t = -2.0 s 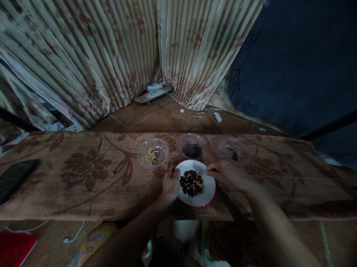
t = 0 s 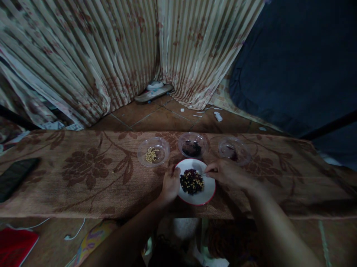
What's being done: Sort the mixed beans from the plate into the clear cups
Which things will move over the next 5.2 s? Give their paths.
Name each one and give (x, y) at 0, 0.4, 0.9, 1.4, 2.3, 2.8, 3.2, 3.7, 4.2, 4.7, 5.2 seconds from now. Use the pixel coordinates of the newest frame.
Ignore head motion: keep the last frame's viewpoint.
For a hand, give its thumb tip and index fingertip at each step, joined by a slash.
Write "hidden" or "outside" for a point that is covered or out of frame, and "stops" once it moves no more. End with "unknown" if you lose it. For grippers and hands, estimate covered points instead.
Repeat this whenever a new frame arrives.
thin metal tweezers: (206, 172) (205, 172) (205, 171) (204, 171) (204, 171) (204, 171) (203, 171) (204, 171) (210, 150) (206, 171) (203, 174)

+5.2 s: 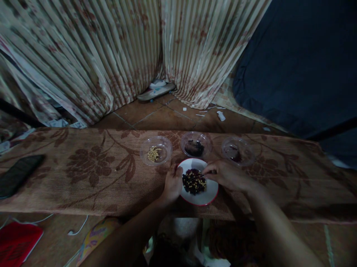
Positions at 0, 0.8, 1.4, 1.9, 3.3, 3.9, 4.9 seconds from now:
thin metal tweezers: (206, 174) (204, 173) (209, 170) (211, 168) (209, 170) stops
right hand: (205, 177)/(202, 178) (203, 175)/(200, 178) (206, 172)/(203, 173) (209, 169)/(206, 169) (208, 173)/(206, 175) stops

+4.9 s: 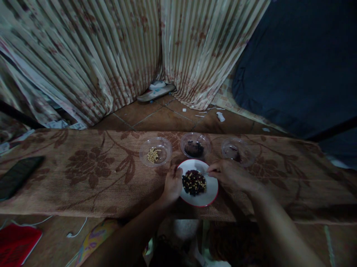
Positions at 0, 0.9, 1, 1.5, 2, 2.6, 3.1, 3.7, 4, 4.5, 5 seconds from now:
thin metal tweezers: (210, 172) (209, 171) (209, 171) (216, 160) (212, 151) (205, 171) (205, 171) (206, 171) (206, 172) (206, 170) (212, 152)
right hand: (209, 173)/(207, 176) (208, 173)/(206, 176) (208, 174)/(206, 177) (213, 162)/(209, 162) (214, 154)/(210, 152) (206, 174)/(203, 176) (205, 174)/(202, 176) (204, 173)/(202, 176) (204, 173)/(202, 176) (205, 172)/(203, 175) (214, 156)/(211, 155)

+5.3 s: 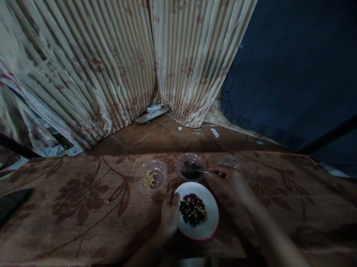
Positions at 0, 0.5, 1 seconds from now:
thin metal tweezers: (209, 172) (201, 196) (197, 198)
right hand: (211, 175)/(208, 171) (199, 198)/(196, 201) (196, 200)/(193, 204)

